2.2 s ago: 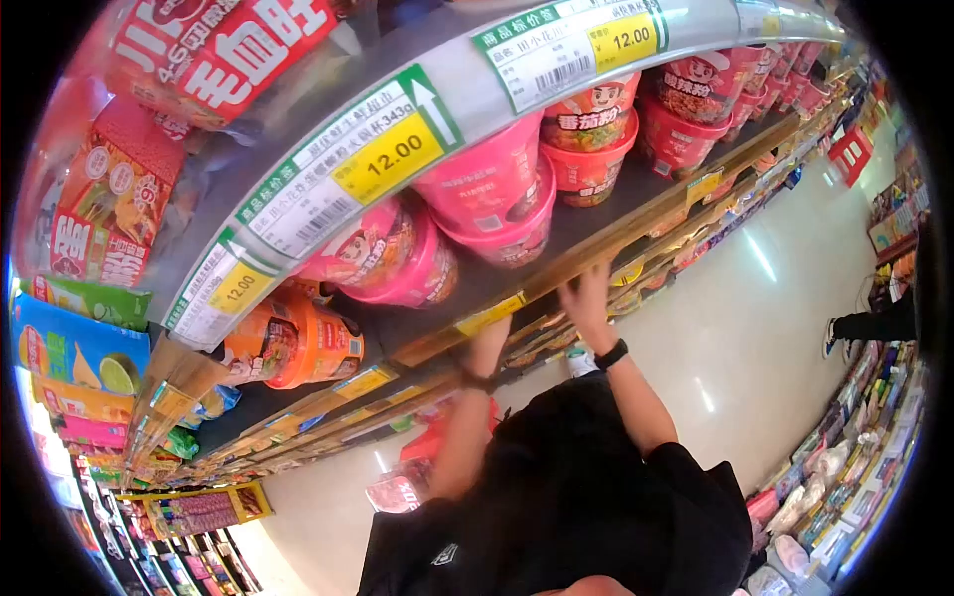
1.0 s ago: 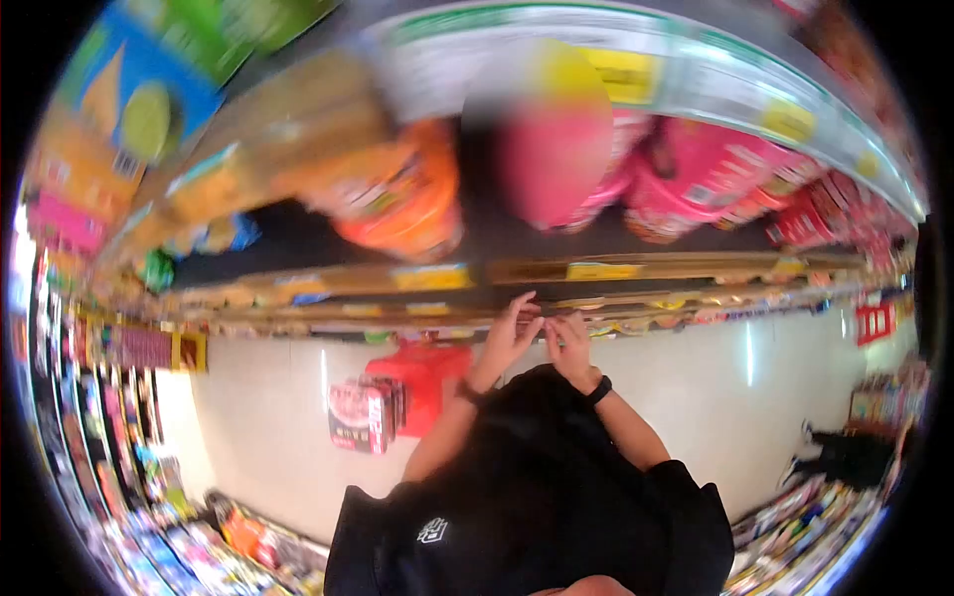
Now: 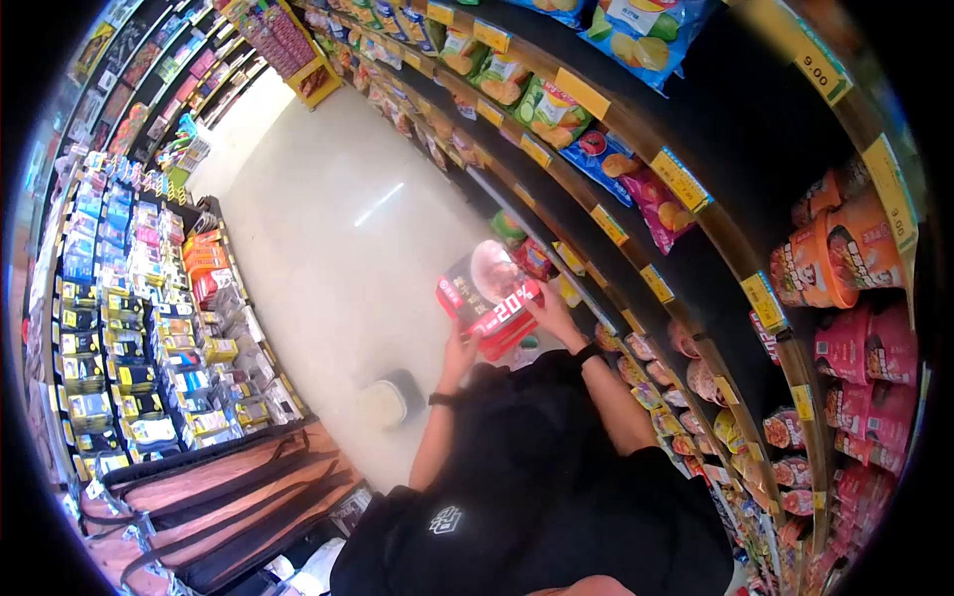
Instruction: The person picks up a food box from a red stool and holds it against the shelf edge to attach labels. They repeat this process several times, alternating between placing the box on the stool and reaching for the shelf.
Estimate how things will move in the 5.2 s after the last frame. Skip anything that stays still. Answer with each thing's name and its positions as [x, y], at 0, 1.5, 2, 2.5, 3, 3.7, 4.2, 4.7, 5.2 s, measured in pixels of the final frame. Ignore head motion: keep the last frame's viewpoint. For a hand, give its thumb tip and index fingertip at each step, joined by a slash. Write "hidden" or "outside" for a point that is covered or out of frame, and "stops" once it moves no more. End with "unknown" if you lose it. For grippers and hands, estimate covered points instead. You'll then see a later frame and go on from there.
black and red instant rice box: [489, 295] hidden hidden hidden hidden [729, 276] [729, 276] hidden hidden
black and red instant rice box: hidden [531, 295] [531, 295] [531, 295] [496, 286] [485, 288] [500, 293] [612, 287] [738, 350]
left hand: [479, 331]/[463, 315] [701, 287]/[696, 281] [696, 287]/[697, 275] [705, 305]/[712, 285] [500, 313]/[485, 303] [474, 314]/[467, 307] [473, 329]/[468, 317] [551, 306]/[553, 289] [700, 324]/[710, 306]
right hand: [525, 300]/[532, 281] [723, 335]/[730, 334] [732, 323]/[736, 315] [701, 308]/[706, 306] [581, 317]/[573, 311] [513, 298]/[521, 279] [534, 313]/[546, 298] [626, 338]/[641, 331] [728, 376]/[744, 381]

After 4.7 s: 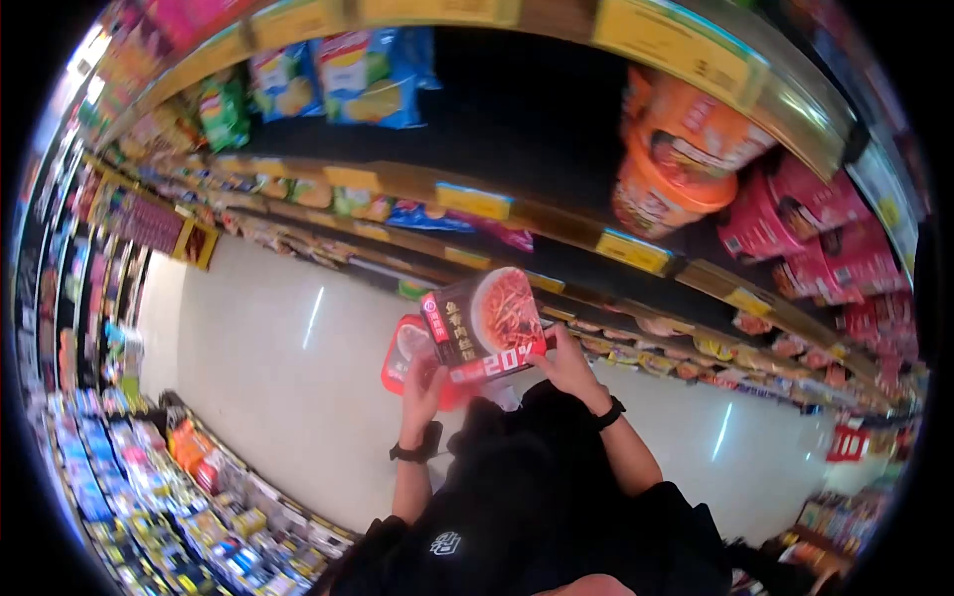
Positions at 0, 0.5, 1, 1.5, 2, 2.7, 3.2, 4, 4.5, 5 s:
black and red instant rice box: [484, 323] [648, 296] [662, 297] [675, 297] stops
left hand: [445, 369]/[439, 354] [594, 299]/[594, 276] [635, 283]/[618, 269] [644, 283]/[630, 271] [645, 283]/[637, 277] [648, 285]/[633, 277] [655, 285]/[640, 276] [645, 265]/[638, 265] [644, 263]/[634, 257] [650, 266]/[643, 249]
right hand: [530, 355]/[542, 339] [661, 319]/[680, 312] [694, 296]/[702, 294] [691, 300]/[694, 304] [711, 300]/[728, 296] stops

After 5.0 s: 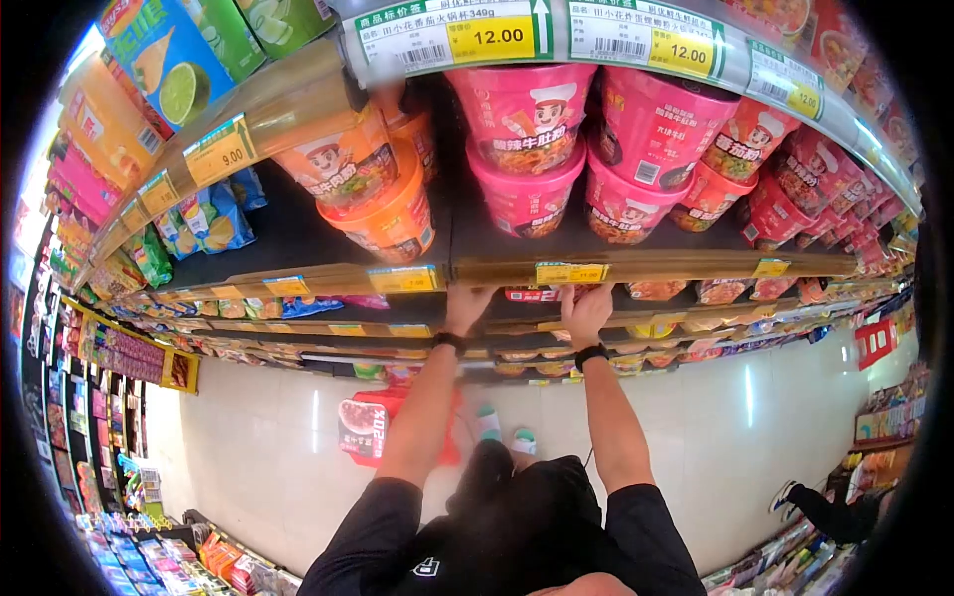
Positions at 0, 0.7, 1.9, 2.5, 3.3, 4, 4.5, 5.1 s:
black and red instant rice box: [532, 295] [533, 294] [537, 295] [534, 295] [539, 292] [555, 277] [548, 291] [548, 291]
left hand: [497, 279]/[487, 266] [498, 283]/[488, 274] [505, 284]/[490, 275] [504, 282]/[490, 279] [504, 285]/[487, 289] [414, 483]/[418, 487] [386, 464]/[383, 464] [378, 456]/[376, 458]
right hand: [570, 284]/[599, 272] [570, 282]/[598, 271] [562, 284]/[598, 270] [558, 284]/[595, 271] [563, 284]/[598, 267] [562, 291]/[603, 268] [417, 443]/[410, 436] [384, 433]/[381, 412]

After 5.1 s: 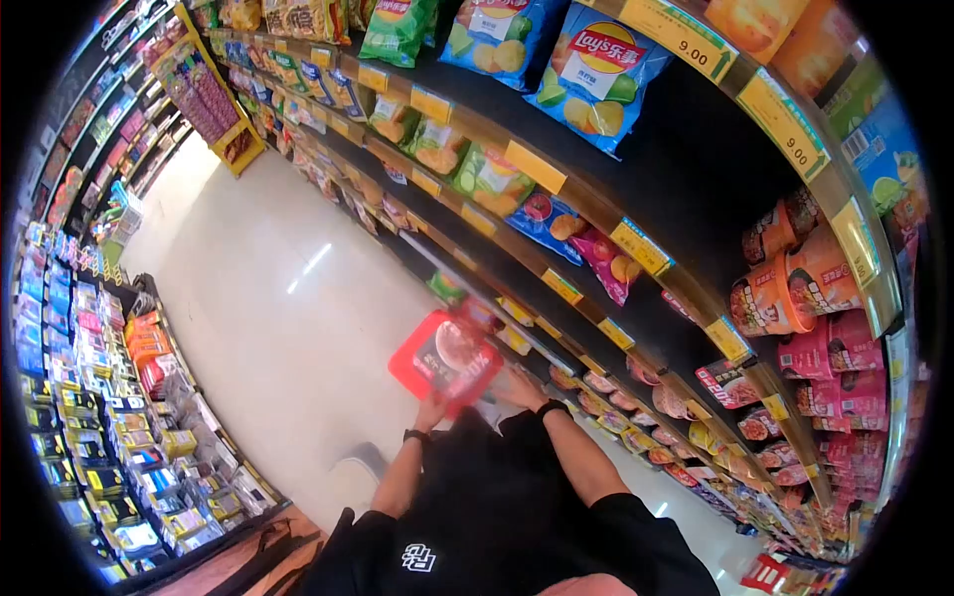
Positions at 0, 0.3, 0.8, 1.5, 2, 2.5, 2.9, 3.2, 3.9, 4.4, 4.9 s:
black and red chicken rice box: [455, 358] [453, 356] [458, 359] [545, 370] [671, 343] [669, 340] [676, 347] [673, 347] [665, 343] [678, 350] [674, 348]
left hand: [450, 397]/[439, 393] [447, 394]/[437, 386] [454, 394]/[433, 375] [522, 397]/[519, 368] [658, 336]/[659, 306] [665, 335]/[658, 305] [683, 348]/[678, 326] [680, 336]/[669, 318] [654, 335]/[638, 320] [678, 345]/[663, 323] [674, 344]/[653, 321]
right hand: [493, 389]/[500, 366] [476, 365]/[488, 340] [479, 367]/[487, 344] [562, 408]/[581, 390] [683, 365]/[707, 365] [684, 359]/[708, 362] [682, 362]/[709, 363] [683, 363]/[711, 364] [685, 365]/[694, 362] stops

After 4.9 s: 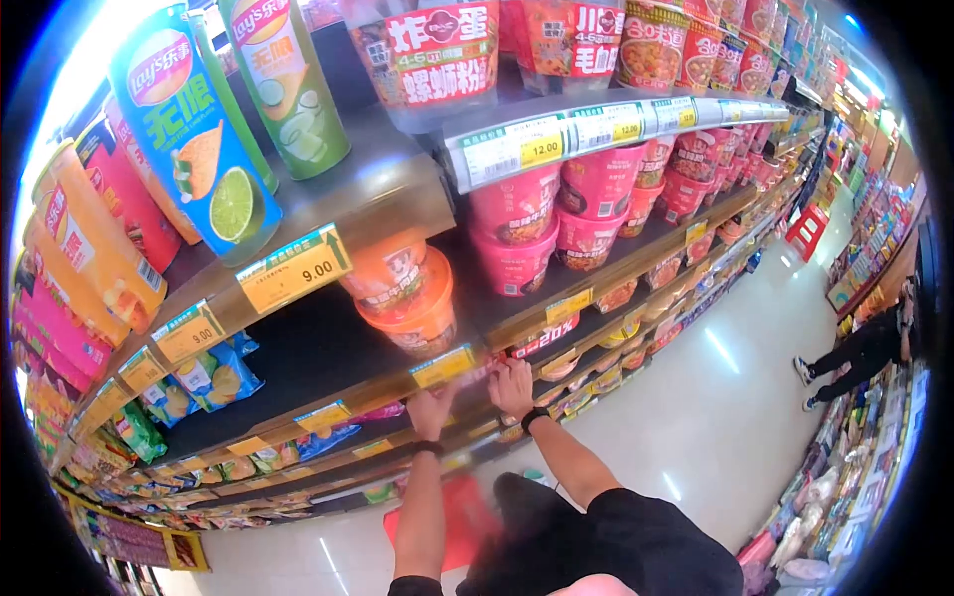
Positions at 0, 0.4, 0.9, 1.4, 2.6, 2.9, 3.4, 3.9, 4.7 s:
black and red chicken rice box: [474, 374] [474, 372] [470, 373] [471, 375] [471, 375] [473, 374] [475, 385] [483, 430] [437, 520]
left hand: [459, 384]/[434, 389] [458, 384]/[434, 382] [458, 380]/[435, 382] [455, 380]/[437, 390] [457, 386]/[436, 384] [455, 385]/[438, 379] [451, 385]/[438, 381] [502, 476]/[486, 469] [456, 548]/[451, 542]
right hand: [493, 377]/[494, 367] [488, 379]/[490, 371] [489, 378]/[494, 374] [493, 379]/[496, 376] [489, 375]/[503, 350] [488, 381]/[511, 349] [496, 366]/[502, 353] [523, 418]/[511, 397] [460, 507]/[444, 505]

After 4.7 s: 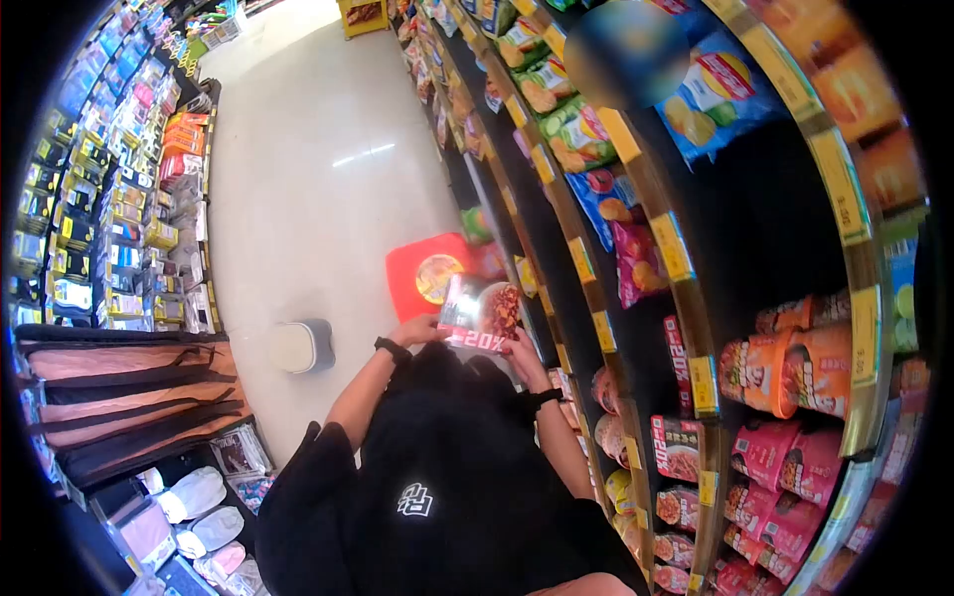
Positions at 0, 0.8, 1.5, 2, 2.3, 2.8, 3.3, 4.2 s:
black and red instant rice box: [678, 448] [678, 448] [678, 448] hidden hidden hidden [657, 474] [484, 315]
black and red chicken rice box: [481, 313] [442, 273] stops
left hand: [452, 335]/[455, 327] [423, 297]/[425, 292] [434, 339]/[432, 332] [523, 379]/[523, 378] [618, 432]/[623, 432] [655, 431]/[656, 422] [657, 439]/[662, 432] [459, 327]/[452, 296]
right hand: [501, 344]/[500, 324] [463, 286]/[467, 280] [529, 392]/[536, 387] [566, 435]/[575, 429] [621, 477]/[630, 474] [670, 480]/[678, 479] [655, 497]/[673, 497] [506, 348]/[526, 317]

